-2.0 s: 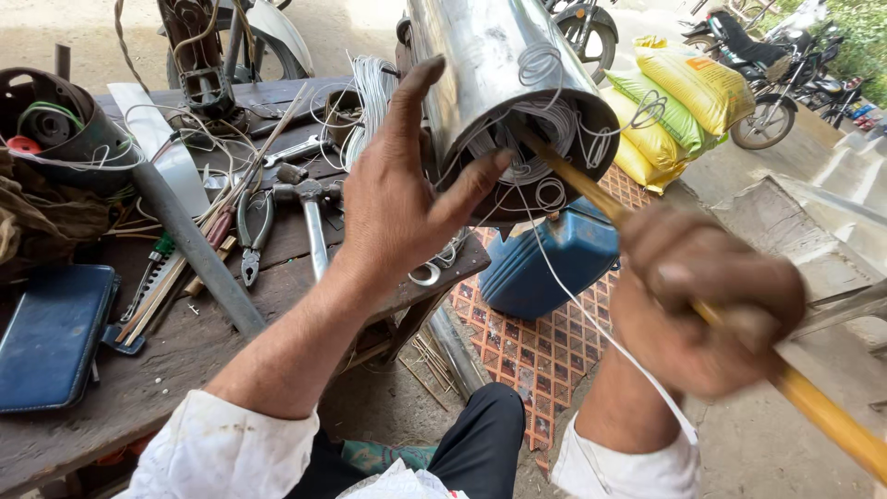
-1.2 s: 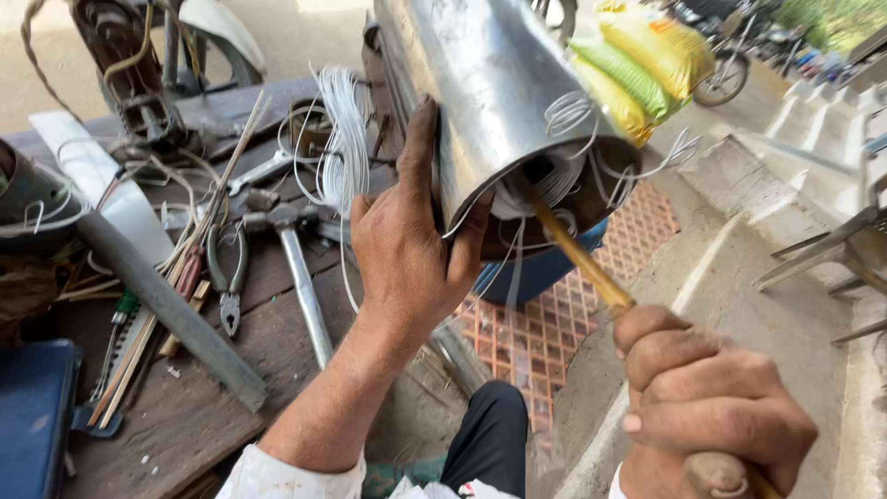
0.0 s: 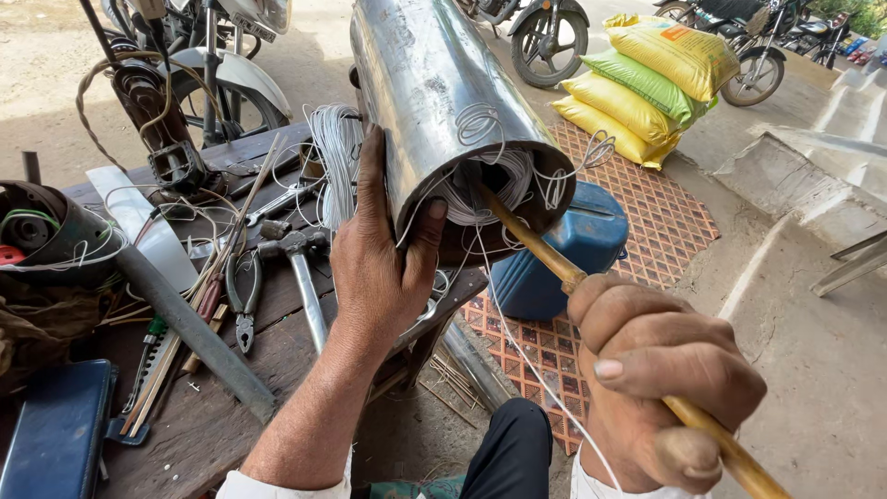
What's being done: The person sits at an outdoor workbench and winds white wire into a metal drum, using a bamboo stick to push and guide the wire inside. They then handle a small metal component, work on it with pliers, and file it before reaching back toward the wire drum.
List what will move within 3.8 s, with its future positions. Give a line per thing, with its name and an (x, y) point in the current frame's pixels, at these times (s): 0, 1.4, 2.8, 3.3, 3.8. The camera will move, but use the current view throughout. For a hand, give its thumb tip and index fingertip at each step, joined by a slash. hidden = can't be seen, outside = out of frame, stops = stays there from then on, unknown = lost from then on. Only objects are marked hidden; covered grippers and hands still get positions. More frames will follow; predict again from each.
bamboo stick: (644, 367) (651, 388) (662, 400) (661, 403) (647, 387)
right hand: (716, 457)/(626, 366) (752, 413)/(597, 355) outside/(641, 432) outside/(602, 409) (685, 481)/(569, 391)

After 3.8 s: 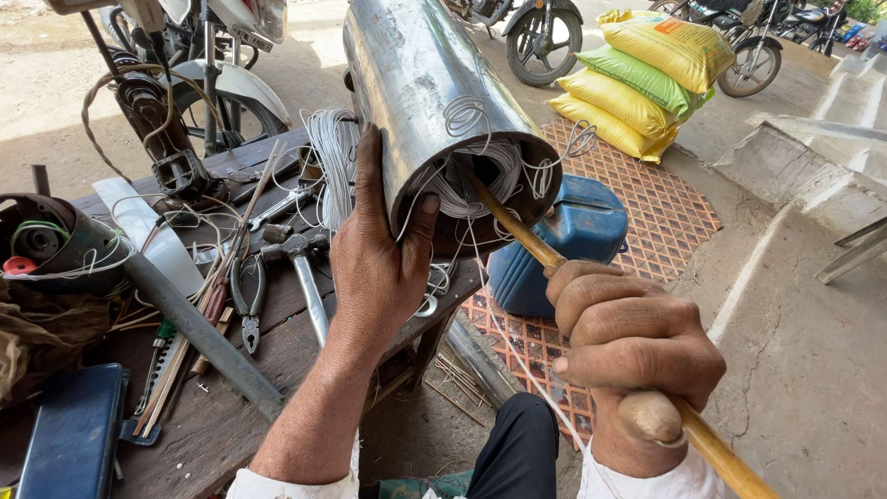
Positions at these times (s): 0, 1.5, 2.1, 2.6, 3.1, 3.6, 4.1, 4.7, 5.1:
shiny metal drum with white wire windings: (443, 104) (447, 99) (420, 107) (418, 102) (418, 106) stops
bamboo stick: (638, 353) (737, 417) (727, 411) (692, 354) (688, 323) (676, 320) (663, 338) (655, 358) (641, 357)
left hand: (432, 198)/(361, 130) (420, 166)/(419, 116) (355, 201)/(321, 141) (376, 233)/(337, 203) (429, 270)/(410, 245) (517, 250)/(516, 177) (508, 238)/(519, 203) (422, 274)/(375, 202) (431, 261)/(387, 181)
right hand: (671, 428)/(568, 366) outside/(742, 459) (771, 498)/(731, 475) (840, 376)/(626, 322) (744, 254)/(575, 264) (751, 249)/(592, 280) (720, 283)/(588, 314) (680, 283)/(555, 281) (636, 249)/(554, 284)

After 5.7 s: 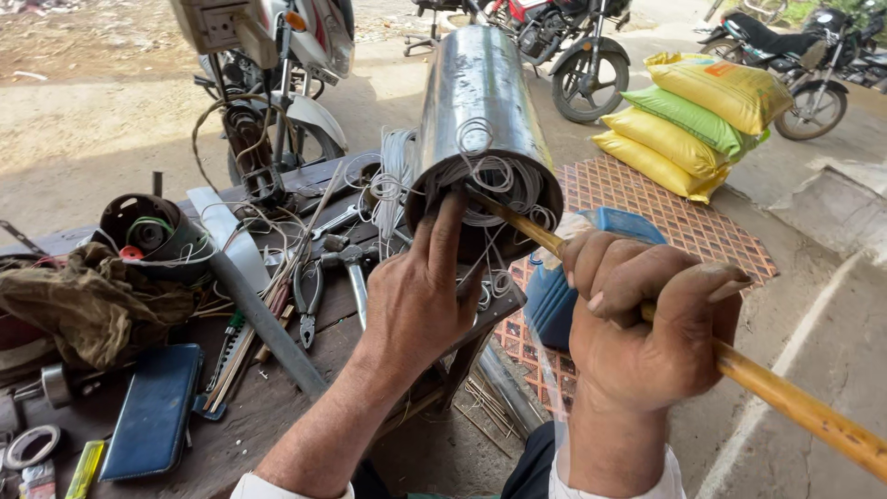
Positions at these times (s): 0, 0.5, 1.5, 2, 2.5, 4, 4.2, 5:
bamboo stick: (700, 344) (686, 342) (682, 322) (708, 382) (657, 307) (728, 305) (714, 331) (711, 215)
left hand: (477, 272)/(446, 190) (472, 274)/(437, 189) (466, 274)/(440, 185) (466, 272)/(455, 218) (456, 274)/(456, 251) (466, 270)/(463, 248) (469, 273)/(466, 240) (467, 272)/(465, 254)
right hand: (724, 276)/(621, 323) (683, 267)/(595, 286) (709, 232)/(609, 265) (789, 354)/(635, 345) (639, 233)/(566, 259) (772, 274)/(632, 277) (759, 282)/(633, 284) (771, 232)/(691, 272)

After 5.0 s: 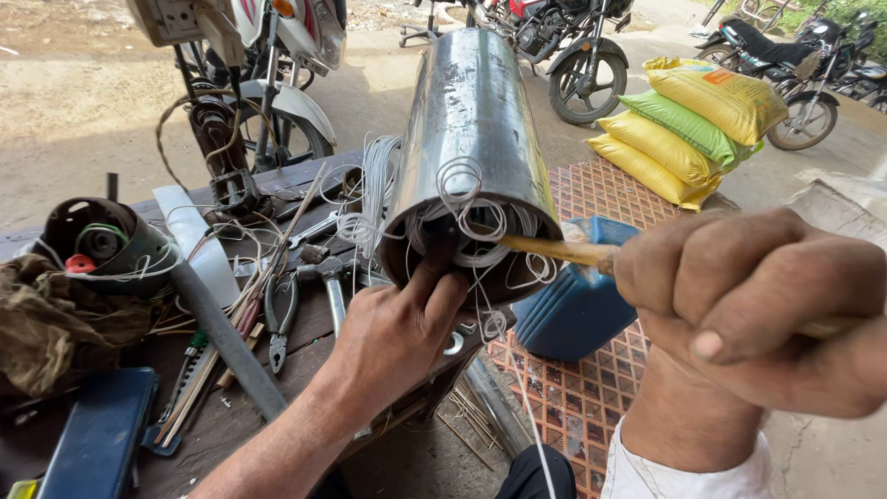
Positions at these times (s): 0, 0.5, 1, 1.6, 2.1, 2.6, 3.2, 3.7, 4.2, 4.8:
bamboo stick: (748, 298) (777, 406) (732, 398) (714, 388) (736, 440) (666, 404) (624, 498) (693, 459) (605, 399) (550, 381)
left hand: (452, 305)/(451, 286) (469, 303)/(454, 275) (466, 304)/(453, 267) (466, 316)/(454, 277) (471, 304)/(451, 261) (475, 306)/(452, 268) (480, 302)/(456, 262) (478, 303)/(452, 269) (477, 301)/(455, 272) (459, 295)/(459, 258)
right hand: (833, 339)/(718, 359) (877, 378)/(664, 350) (794, 374)/(634, 326) (822, 395)/(629, 346) (764, 372)/(622, 329) (633, 296)/(561, 284) (645, 478)/(550, 439) (725, 406)/(587, 359) (571, 314)/(515, 306) (483, 227)/(475, 252)

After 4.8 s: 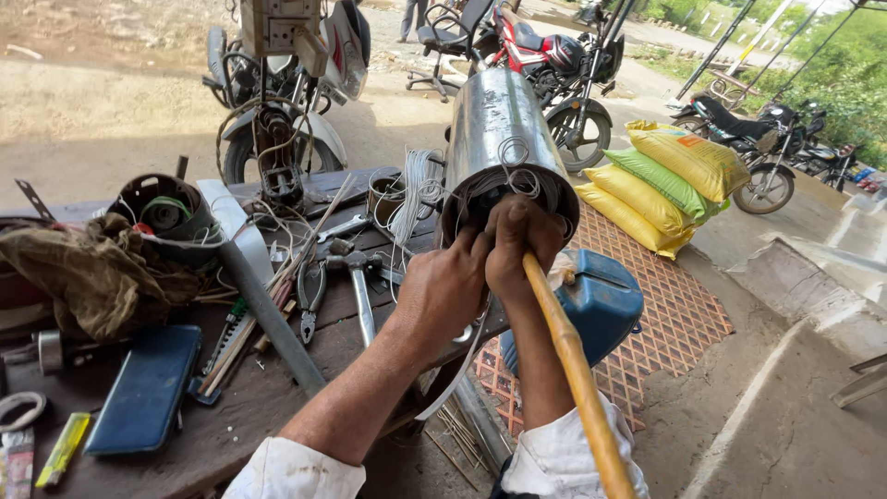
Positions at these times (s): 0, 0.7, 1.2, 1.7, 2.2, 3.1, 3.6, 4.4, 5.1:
shiny metal drum with white wire windings: (504, 155) (501, 160) (510, 160) (510, 160) (510, 160) (531, 163) (536, 151) (523, 144) (507, 124)
bamboo stick: (561, 333) (621, 375) (710, 380) (697, 395) (639, 380) (573, 408) (589, 410) (642, 442) (708, 453)
dark metal swivel roller stand: hidden hidden hidden hidden hidden hidden (451, 184) (517, 209) (506, 216)
coil of white wire: (416, 194) (416, 194) (416, 194) (416, 194) (416, 194) (423, 209) (427, 217) (448, 245) (511, 255)
left hand: (481, 275)/(485, 243) (489, 294)/(478, 252) (443, 285)/(429, 255) (455, 285)/(446, 269) (441, 275)/(425, 248) (451, 272)/(517, 166) (593, 279)/(639, 165) (535, 82)/(458, 95) (527, 95)/(461, 95)
right hand: (518, 205)/(503, 233) (625, 329)/(562, 318) (818, 450)/(785, 464) (680, 364)/(642, 374) (568, 389)/(556, 407) (548, 429)/(546, 441) (560, 423)/(553, 433) (595, 447)/(586, 455) (647, 441)/(623, 448)

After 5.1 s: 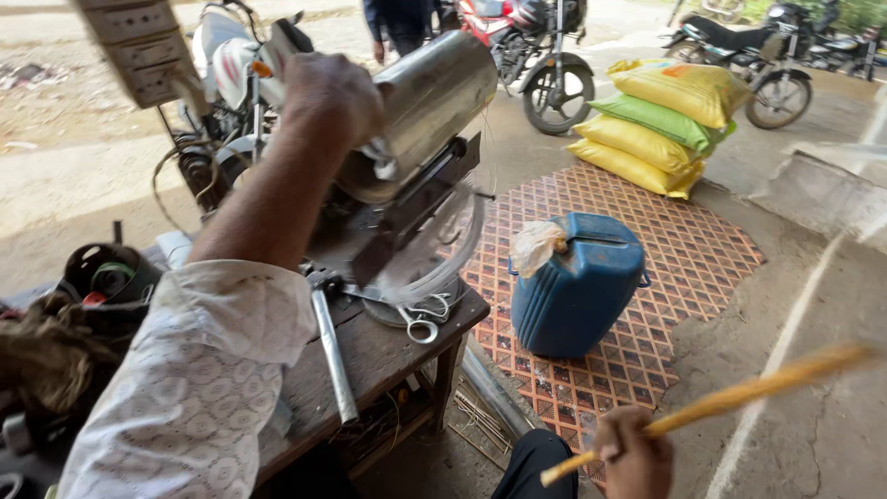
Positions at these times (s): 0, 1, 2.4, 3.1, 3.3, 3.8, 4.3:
shiny metal drum with white wire windings: (409, 114) (377, 109) (396, 115) (394, 119) (396, 115) (401, 116) (386, 149)
bamboo stick: (700, 409) (566, 194) (569, 296) (540, 290) (517, 318) (765, 405) (447, 398)
dark metal swivel roller stand: (402, 215) (400, 239) stops
coil of white wire: (437, 249) hidden hidden (466, 216) stops
left hand: (413, 80)/(352, 96) (372, 147)/(376, 77) (355, 161)/(346, 90) (343, 169)/(333, 108) (344, 166)/(336, 105) (343, 169)/(327, 119) (277, 244)/(275, 221)
right hand: (635, 407)/(613, 419) (477, 155)/(456, 160) (506, 189)/(468, 200) (478, 171)/(435, 200) (475, 212)/(435, 237) (759, 385)/(652, 377) (466, 434)/(475, 430)

